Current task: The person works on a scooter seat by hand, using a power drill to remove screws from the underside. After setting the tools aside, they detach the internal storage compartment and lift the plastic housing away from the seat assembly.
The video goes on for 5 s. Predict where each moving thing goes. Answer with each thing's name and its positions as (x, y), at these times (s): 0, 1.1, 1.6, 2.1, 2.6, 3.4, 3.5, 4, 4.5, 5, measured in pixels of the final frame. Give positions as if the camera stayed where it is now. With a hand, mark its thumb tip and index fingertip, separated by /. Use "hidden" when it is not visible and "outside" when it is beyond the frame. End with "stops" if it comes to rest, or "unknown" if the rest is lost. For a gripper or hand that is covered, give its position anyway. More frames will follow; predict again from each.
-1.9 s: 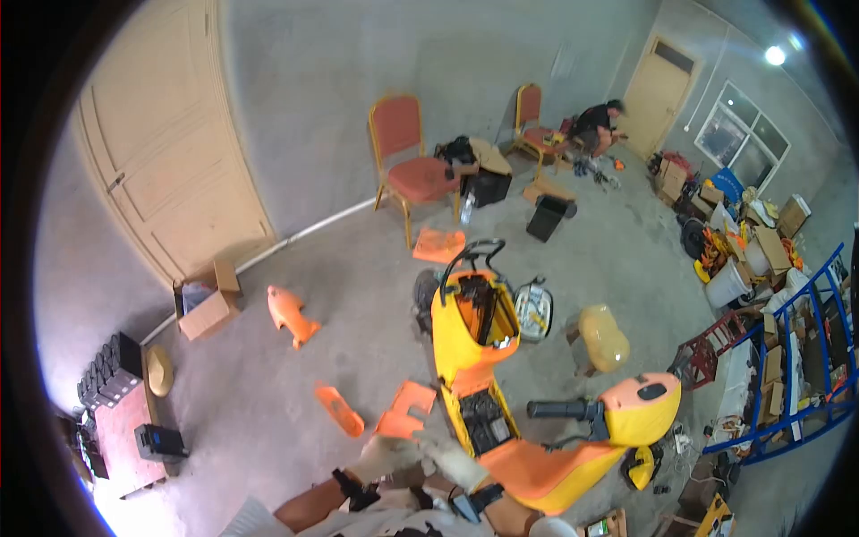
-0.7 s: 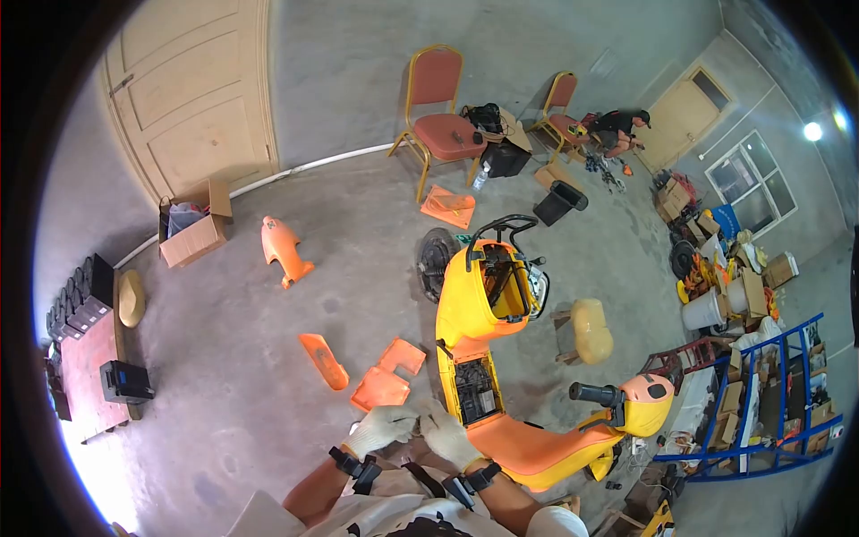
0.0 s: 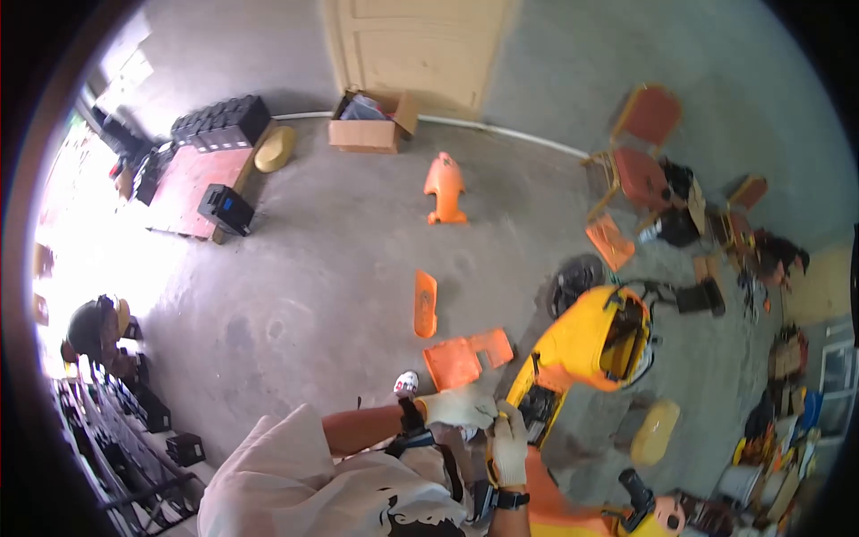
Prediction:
left hand: (488, 423)/(490, 421) (478, 451)/(482, 447) (474, 441)/(473, 438) (436, 430)/(432, 429) (468, 434)/(467, 434) (465, 437)/(461, 440) (467, 432)/(464, 434) (477, 435)/(479, 435) stops
right hand: (504, 418)/(502, 406) (487, 456)/(486, 449) (478, 445)/(479, 444) (499, 444)/(501, 446) (483, 438)/(483, 440) (471, 443)/(472, 440) (472, 445)/(473, 441) (484, 446)/(482, 442) stops

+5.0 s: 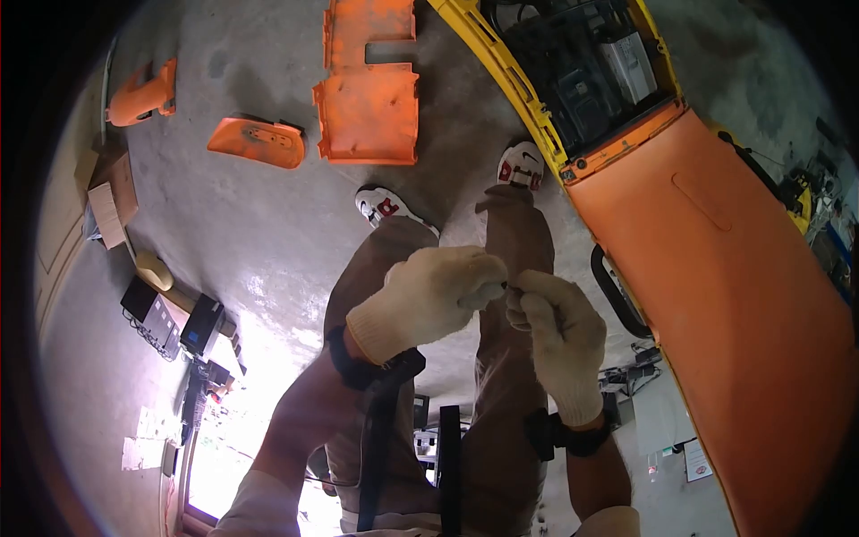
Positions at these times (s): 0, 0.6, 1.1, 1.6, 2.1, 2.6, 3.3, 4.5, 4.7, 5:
small black screw: (506, 286) (517, 297) hidden hidden hidden (567, 180) stops
left hand: (480, 290)/(494, 276) (498, 295)/(502, 291) (566, 229)/(559, 240) (555, 195)/(551, 206) (560, 193)/(556, 194) (556, 182)/(557, 190) (450, 229)/(453, 240) (437, 256)/(454, 261) stops
right hand: (532, 296)/(526, 282) (538, 306)/(529, 296) (562, 255)/(545, 247) (559, 214)/(541, 204) (561, 199)/(545, 196) (577, 196)/(564, 189) (572, 188)/(558, 190) (568, 184)/(587, 182) (576, 178)/(593, 186) (581, 195)/(577, 203)

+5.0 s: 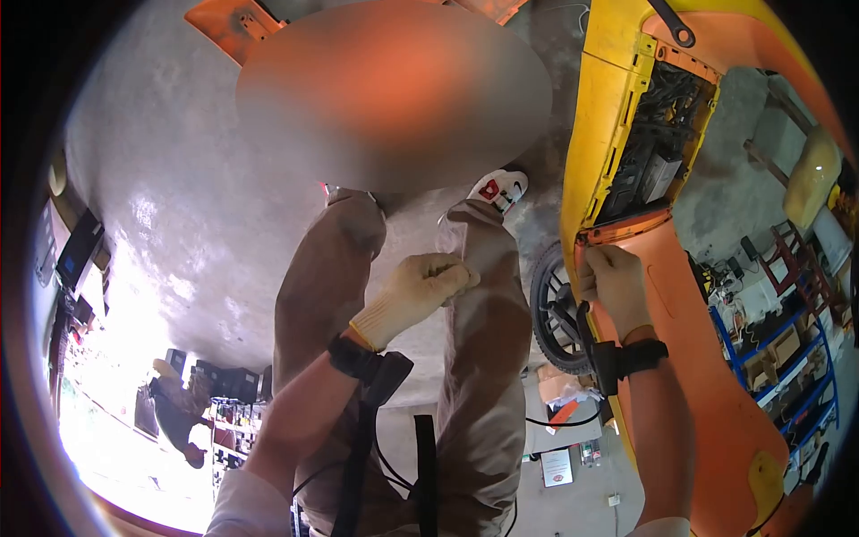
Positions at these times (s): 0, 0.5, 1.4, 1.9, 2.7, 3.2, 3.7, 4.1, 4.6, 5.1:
right hand: (589, 259)/(583, 264) (594, 249)/(588, 255) (584, 252)/(595, 253) (591, 247)/(598, 244) (590, 248)/(595, 241) (591, 248)/(579, 258) (587, 245)/(578, 253) (591, 244)/(595, 248) (585, 242)/(577, 253) (582, 246)/(577, 247)

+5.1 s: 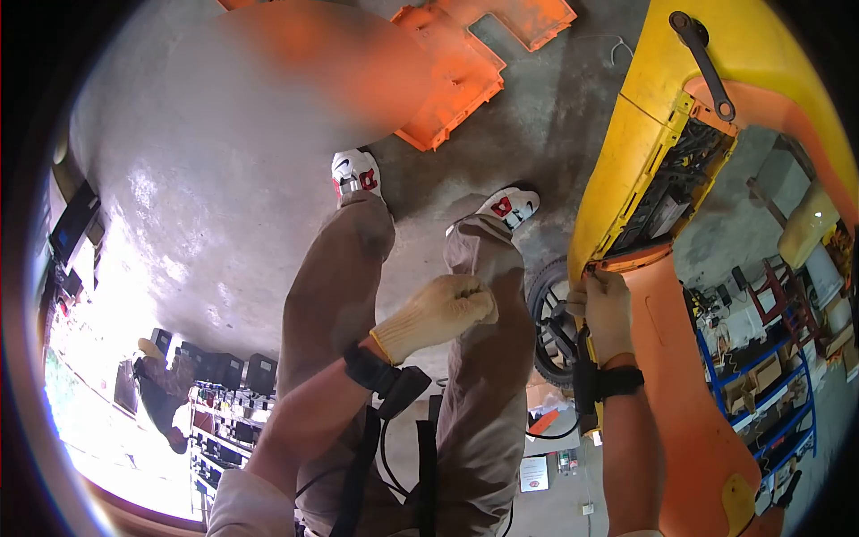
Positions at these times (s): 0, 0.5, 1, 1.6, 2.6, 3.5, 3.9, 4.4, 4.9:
left hand: (484, 301)/(483, 317) (488, 303)/(486, 317) (507, 310)/(504, 322) (501, 306)/(498, 321) (515, 312)/(512, 319) (499, 300)/(501, 309) (500, 301)/(501, 310) (505, 303)/(506, 311) (509, 308)/(509, 319)
right hand: (590, 276)/(584, 275) (594, 270)/(586, 283) (588, 275)/(600, 274) (595, 267)/(584, 284) (583, 272)/(579, 283) (604, 282)/(605, 281) (601, 282)/(602, 283) (590, 281)/(599, 286) (589, 277)/(590, 292)

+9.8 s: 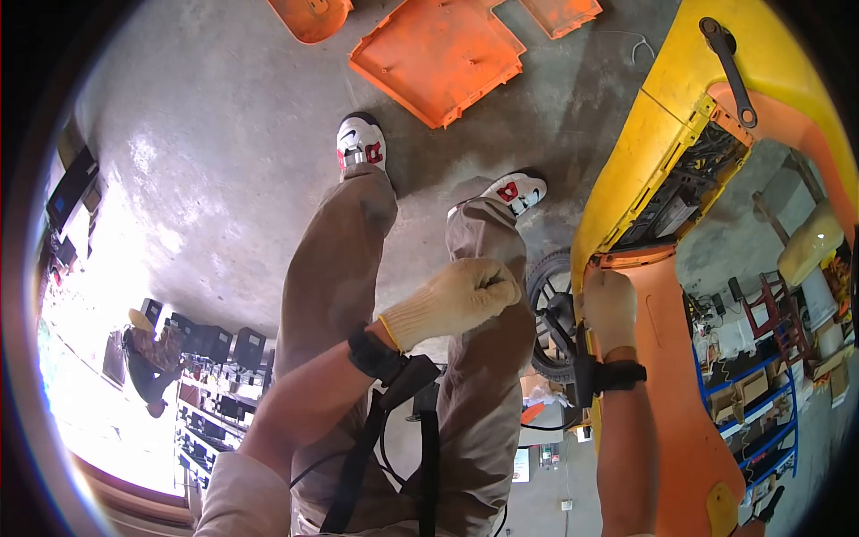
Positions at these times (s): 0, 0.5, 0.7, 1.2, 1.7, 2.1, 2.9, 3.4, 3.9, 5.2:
small black hex key: (490, 281) (489, 280) (492, 281) (490, 283) (497, 306) (493, 302) (487, 299) (491, 290) (501, 289) (497, 285)
left hand: (511, 290)/(509, 299) (510, 290)/(506, 299) (509, 290)/(506, 299) (506, 292)/(505, 300) (507, 315)/(505, 319) (507, 315)/(506, 318) (505, 310)/(500, 315) (513, 298)/(510, 298) (519, 298)/(522, 293) (528, 296)/(525, 298)
right hand: (589, 273)/(598, 279) (595, 271)/(590, 287) (604, 260)/(603, 275) (596, 267)/(600, 274) (592, 260)/(594, 268) (604, 261)/(589, 268) (597, 255)/(607, 262) (594, 260)/(577, 271) (533, 308)/(522, 312) (597, 276)/(603, 271)

